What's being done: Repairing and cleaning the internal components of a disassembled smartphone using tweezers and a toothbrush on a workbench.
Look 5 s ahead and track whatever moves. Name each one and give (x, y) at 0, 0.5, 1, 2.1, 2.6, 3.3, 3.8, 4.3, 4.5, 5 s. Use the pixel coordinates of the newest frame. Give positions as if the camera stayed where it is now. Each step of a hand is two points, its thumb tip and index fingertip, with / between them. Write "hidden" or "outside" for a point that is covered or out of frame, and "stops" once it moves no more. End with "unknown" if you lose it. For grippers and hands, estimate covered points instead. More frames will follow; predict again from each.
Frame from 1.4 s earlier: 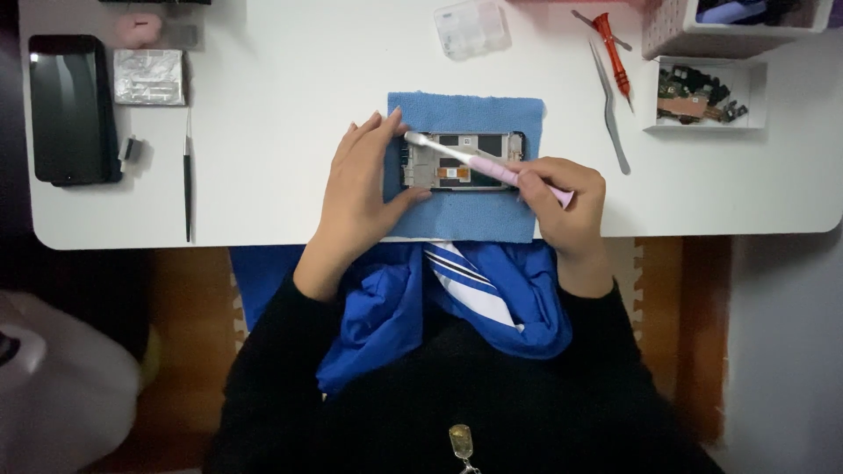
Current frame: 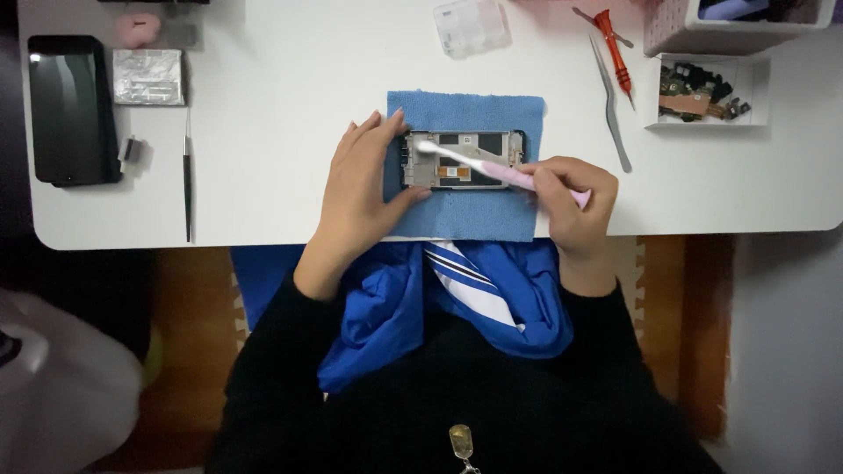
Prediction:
pink and white toothbrush: (502, 172) (490, 170) (491, 187) (502, 196) (510, 199) (551, 202) (511, 191) (513, 182) (521, 179) (527, 188)
right hand: (536, 164)/(520, 173) (517, 175)/(509, 179) (517, 178)/(509, 186) (528, 188)/(523, 197) (541, 194)/(535, 196) (590, 195)/(573, 199) (548, 183)/(543, 184) (545, 181)/(539, 183) (554, 179)/(548, 183) (568, 185)/(560, 187)

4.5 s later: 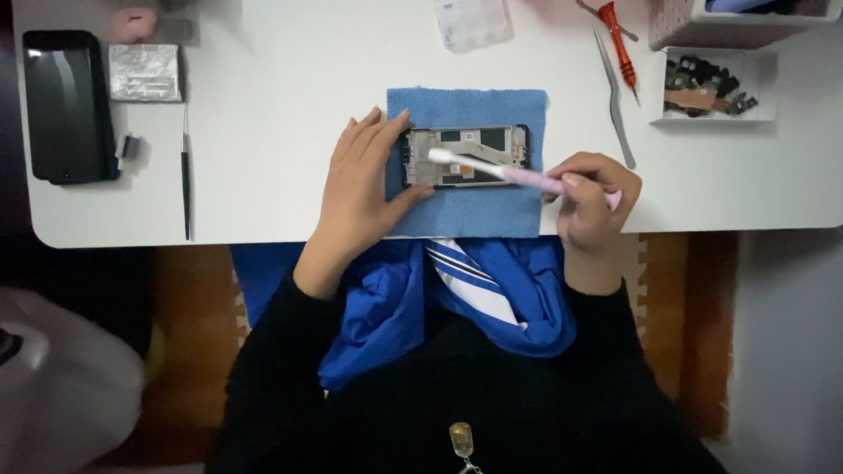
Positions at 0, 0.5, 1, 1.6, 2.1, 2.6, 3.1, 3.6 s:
pink and white toothbrush: (523, 176) (529, 185) (537, 198) (544, 194) (578, 188) (588, 179) (541, 171) (534, 182)
right hand: (557, 176)/(551, 180) (571, 182)/(563, 184) (588, 191)/(579, 192) (610, 188)/(574, 190) (616, 187)/(608, 194) (628, 170)/(610, 184) (578, 181)/(563, 179) (574, 179)/(552, 179)

